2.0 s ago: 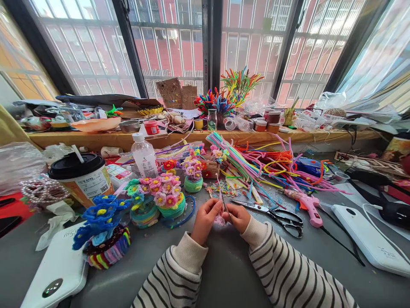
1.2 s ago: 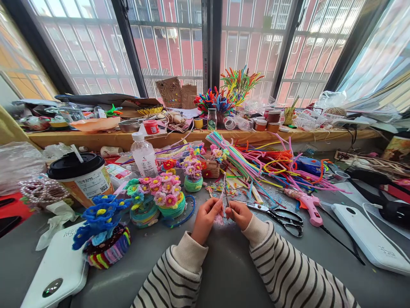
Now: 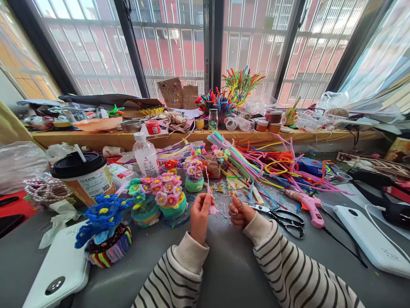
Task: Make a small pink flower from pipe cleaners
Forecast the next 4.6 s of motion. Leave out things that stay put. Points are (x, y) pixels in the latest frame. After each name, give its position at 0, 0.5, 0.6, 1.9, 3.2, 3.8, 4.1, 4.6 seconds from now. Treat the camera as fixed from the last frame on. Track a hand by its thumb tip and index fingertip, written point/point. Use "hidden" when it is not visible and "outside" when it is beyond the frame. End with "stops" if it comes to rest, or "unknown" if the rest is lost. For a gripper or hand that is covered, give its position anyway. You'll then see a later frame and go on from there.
pink pipe cleaner flower: (211, 205) (212, 200) (213, 200) (211, 184) (222, 179) (218, 176) (222, 178) (222, 178)
small metal scissors: (232, 201) (231, 201) (231, 201) (228, 204) (226, 212) stops
left hand: (210, 197)/(212, 199) (211, 197)/(209, 194) (211, 197)/(210, 194) (216, 198)/(214, 194) (220, 201)/(212, 195) (221, 201)/(221, 204) stops
right hand: (235, 192)/(237, 213) (230, 197)/(229, 213) (231, 199)/(228, 213) (221, 212)/(223, 217) (224, 220)/(228, 225) (220, 216)/(232, 219) (224, 219)/(225, 227) (224, 219)/(224, 228)

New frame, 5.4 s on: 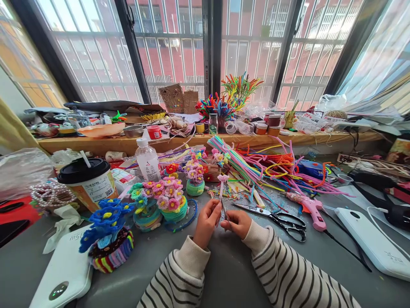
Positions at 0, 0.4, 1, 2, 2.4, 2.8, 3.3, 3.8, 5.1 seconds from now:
pink pipe cleaner flower: (223, 181) (220, 180) (232, 186) (223, 182) (218, 183) (227, 182) (218, 180) (217, 180) (217, 184)
right hand: (220, 223)/(231, 227) (224, 223)/(227, 227) (227, 234)/(222, 234) (224, 221)/(230, 226) (226, 220)/(229, 230) (228, 219)/(225, 229) (224, 221)/(231, 225) (225, 221)/(232, 224) (222, 216)/(232, 223)

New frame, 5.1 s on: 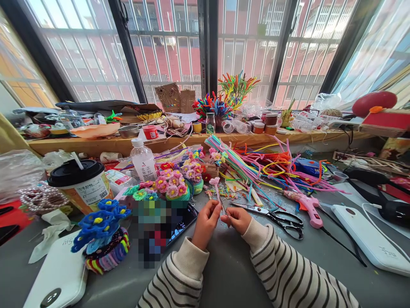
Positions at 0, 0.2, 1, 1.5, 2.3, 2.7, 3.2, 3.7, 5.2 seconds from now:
pink pipe cleaner flower: (215, 184) (217, 183) (221, 184) (222, 182) (201, 184) hidden hidden hidden (209, 186)
small metal scissors: (224, 210) (224, 210) (226, 208) (229, 207) (232, 204) (234, 201) (234, 199) (232, 200) (225, 203)
left hand: (222, 207)/(221, 211) (221, 206)/(220, 211) (223, 207)/(223, 212) (219, 205)/(219, 210) (204, 201)/(205, 205) (226, 211)/(226, 212) (203, 217)/(205, 214) (198, 217)/(199, 216) (210, 187)/(210, 187)
right hand: (220, 216)/(230, 223) (222, 217)/(229, 225) (227, 212)/(228, 224) (224, 211)/(234, 218) (226, 206)/(230, 217) (228, 203)/(230, 211) (227, 204)/(226, 209) (226, 205)/(224, 211) (221, 207)/(221, 219)

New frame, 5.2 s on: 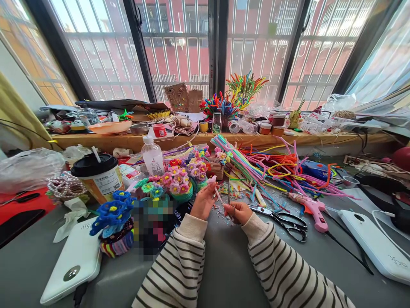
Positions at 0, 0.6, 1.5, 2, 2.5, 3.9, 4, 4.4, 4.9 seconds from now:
small metal scissors: (229, 201) (226, 205) (224, 215) (222, 214) (222, 211) (222, 210) (222, 210) (223, 210) (226, 208)
right hand: (224, 204)/(224, 216) (219, 209)/(222, 212) (220, 224)/(227, 230) (216, 222)/(229, 226) (218, 220)/(225, 229) (217, 217)/(224, 229) (218, 216)/(224, 228) (216, 217)/(228, 224) (219, 213)/(230, 220)

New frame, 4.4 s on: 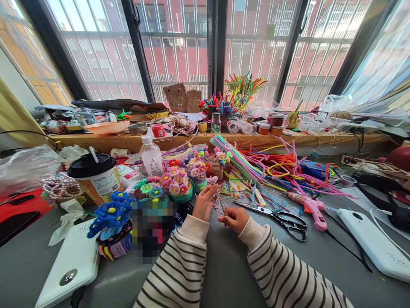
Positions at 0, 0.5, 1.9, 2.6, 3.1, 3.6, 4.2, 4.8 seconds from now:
pink pipe cleaner flower: (213, 182) (212, 182) (224, 180) (225, 178) (228, 181) (229, 177) (230, 176) (224, 176)
small metal scissors: (224, 210) (226, 208) (228, 203) stops
left hand: (216, 188)/(216, 189) (217, 187)/(220, 184) (225, 192)/(225, 195) (220, 188)/(222, 191) (223, 190)/(221, 192) (226, 193)/(226, 193) stops
right hand: (216, 217)/(228, 224) (219, 213)/(230, 220) (226, 211)/(222, 216) (227, 206)/(223, 215) (224, 209)/(225, 218) (226, 202)/(230, 214) (226, 206)/(229, 216) (224, 205)/(233, 217)

